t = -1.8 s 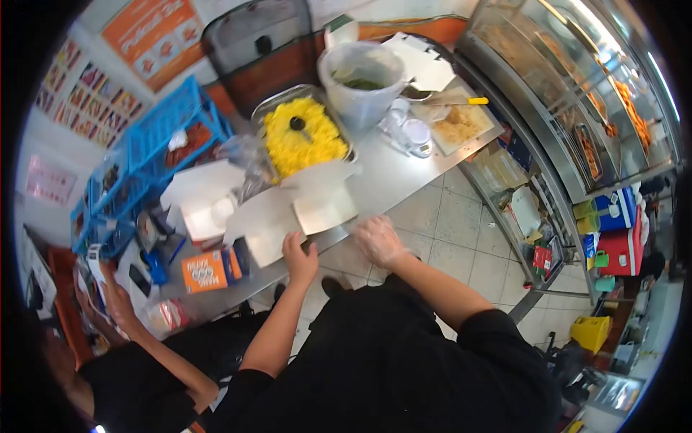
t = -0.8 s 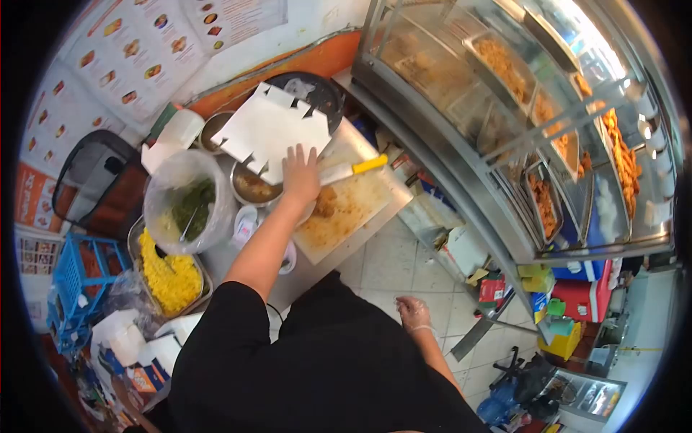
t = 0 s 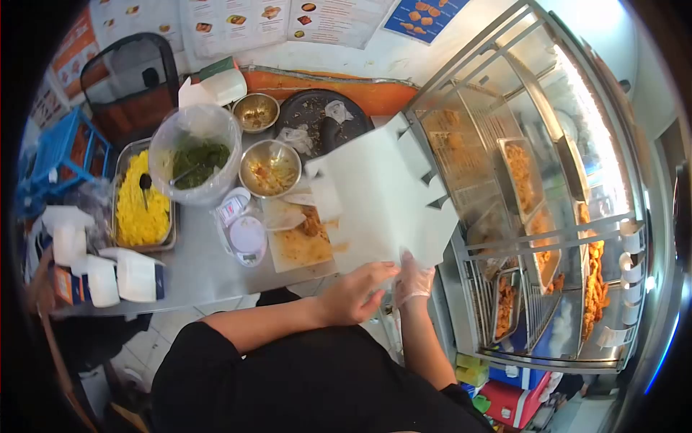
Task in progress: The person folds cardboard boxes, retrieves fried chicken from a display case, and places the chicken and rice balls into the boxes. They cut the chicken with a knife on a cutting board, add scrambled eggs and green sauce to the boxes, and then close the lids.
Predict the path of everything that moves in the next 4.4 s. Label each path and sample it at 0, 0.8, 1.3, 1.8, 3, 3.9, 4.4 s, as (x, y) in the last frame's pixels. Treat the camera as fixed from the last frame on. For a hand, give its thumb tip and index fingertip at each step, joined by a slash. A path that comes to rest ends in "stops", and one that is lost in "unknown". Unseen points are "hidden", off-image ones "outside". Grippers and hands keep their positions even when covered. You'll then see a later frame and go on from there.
blue and white takeaway box: (381, 200) (364, 380) (234, 417) (127, 428) (185, 364) (344, 390) (369, 395)
left hand: (380, 292)/(392, 273) (312, 355)/(303, 326) (195, 422)/(189, 399) outside/(136, 429) (145, 379)/(137, 346) (316, 380)/(309, 375) (345, 387)/(339, 380)
right hand: (404, 249)/(411, 241) (416, 354)/(451, 350) (253, 410)/(260, 403) (147, 413)/(141, 396) (177, 404)/(188, 383) (329, 386)/(321, 378) (347, 386)/(343, 381)

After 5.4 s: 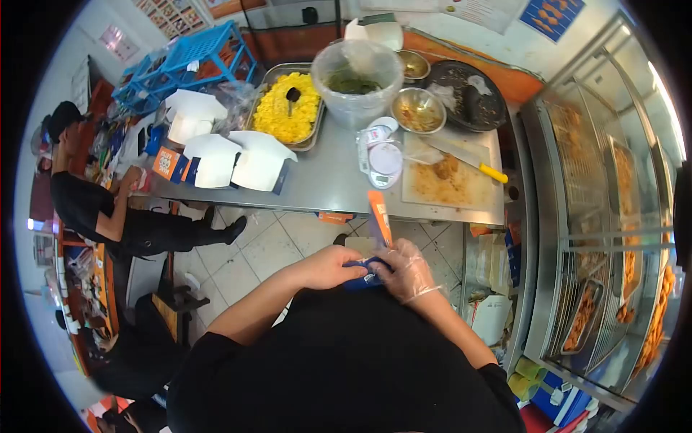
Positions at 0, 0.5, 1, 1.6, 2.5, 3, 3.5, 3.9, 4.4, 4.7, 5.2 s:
blue and white takeaway box: (368, 265) (299, 170) hidden hidden hidden hidden hidden hidden hidden hidden hidden
blue and white takeaway box: hidden hidden hidden hidden hidden hidden (472, 331) (432, 369) outside outside outside
left hand: (364, 270)/(362, 269) (320, 194)/(320, 177) (387, 183)/(388, 175) unknown
right hand: (377, 263)/(377, 244) (401, 214)/(400, 208) (466, 295)/(466, 292) (525, 357)/(526, 351) unknown

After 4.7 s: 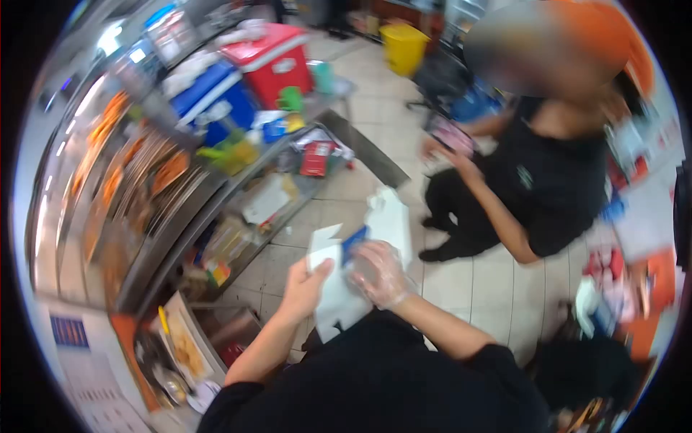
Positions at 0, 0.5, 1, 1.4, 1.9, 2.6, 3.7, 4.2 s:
blue and white takeaway box: (355, 265) (322, 273) (240, 258) (194, 246) (191, 272) (279, 357) outside (238, 414)
left hand: (329, 260)/(336, 255) (307, 287)/(299, 268) (228, 274)/(217, 253) (185, 272)/(159, 261) (178, 285)/(159, 294) (277, 393)/(276, 388) outside (230, 425)/(231, 423)
right hand: (355, 265)/(359, 249) (318, 275)/(310, 272) (242, 228)/(231, 242) (196, 228)/(204, 228) (184, 272)/(191, 274) (291, 360)/(294, 363) outside (217, 419)/(213, 418)

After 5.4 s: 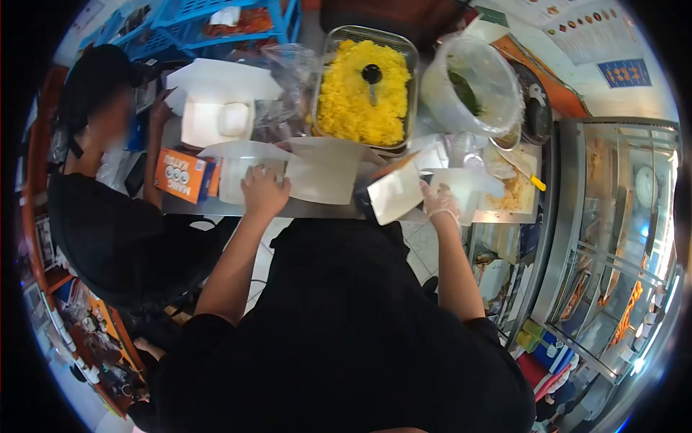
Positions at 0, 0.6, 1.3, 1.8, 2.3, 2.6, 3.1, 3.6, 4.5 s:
small blue and white takeaway box: (247, 173) (245, 176) (231, 172) (216, 174) hidden hidden hidden hidden hidden
blue and white takeaway box: (395, 192) (373, 182) stops
blue and white takeaway box: (460, 195) (464, 207) (442, 193) (432, 190) (427, 186) stops
left hand: (288, 179)/(271, 170) (280, 190)/(266, 177) (265, 185)/(253, 173) (270, 196)/(260, 194) (565, 267)/(574, 271) (634, 329)/(632, 331) (653, 335)/(656, 325) unknown
right hand: (423, 182)/(444, 185) (422, 208)/(428, 209) (394, 184)/(402, 176) (408, 193)/(415, 184) (489, 308)/(489, 300) (486, 330)/(486, 324) (514, 310)/(512, 309) (529, 300)/(528, 299) (529, 297)/(527, 295)

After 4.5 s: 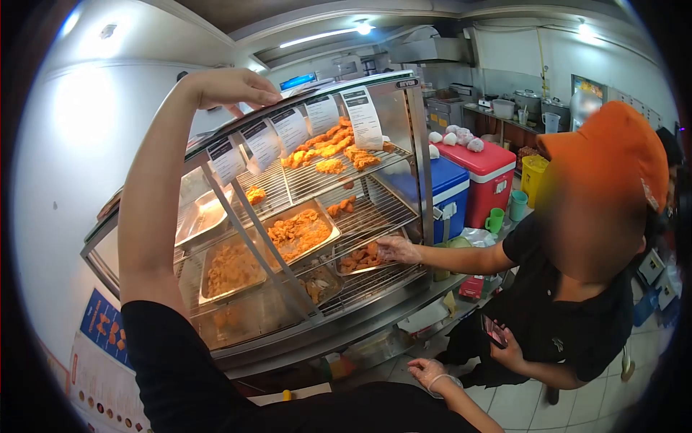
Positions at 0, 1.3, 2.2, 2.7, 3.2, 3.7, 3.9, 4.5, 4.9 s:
blue and white takeaway box: (254, 108) (235, 93) (339, 403) (397, 413) outside outside outside outside outside
left hand: (276, 91)/(275, 94) (237, 64)/(235, 70) (366, 431)/(350, 429) outside outside outside unknown
right hand: (408, 367)/(408, 362) (406, 369)/(406, 366) (443, 403)/(431, 394) (432, 395)/(418, 396) outside outside outside outside outside

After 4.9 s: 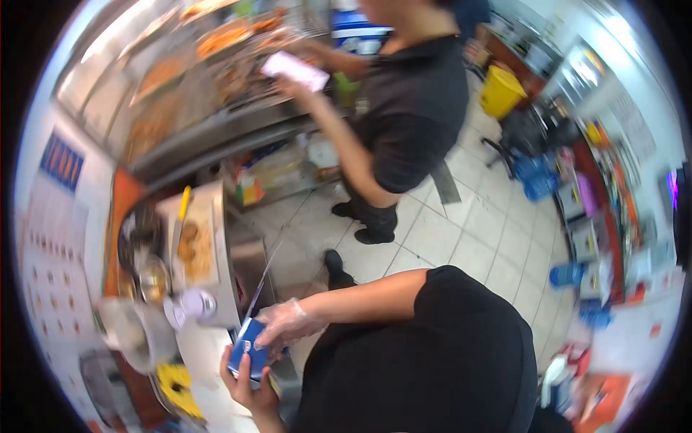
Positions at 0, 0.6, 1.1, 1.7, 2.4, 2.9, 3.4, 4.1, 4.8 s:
blue and white takeaway box: (236, 431) (236, 431) (236, 431) (236, 431) (236, 431) (236, 431) (236, 431) (236, 431) outside
blue and white takeaway box: (251, 344) (441, 265) (468, 232) (434, 300) (371, 339) (321, 369) (254, 331) (213, 270) (225, 306)
left hand: (269, 365)/(247, 353) (431, 311)/(429, 291) (472, 244)/(463, 234) (400, 291)/(403, 288) (357, 357)/(348, 357) (330, 388)/(327, 383) (275, 347)/(278, 340) (233, 282)/(220, 273) outside
right hand: (259, 343)/(253, 348) (452, 246)/(445, 258) (465, 224)/(464, 236) (452, 297)/(444, 298) (370, 347)/(372, 346) (329, 385)/(336, 378) (269, 337)/(254, 333) (227, 258)/(227, 241) (214, 292)/(212, 283)

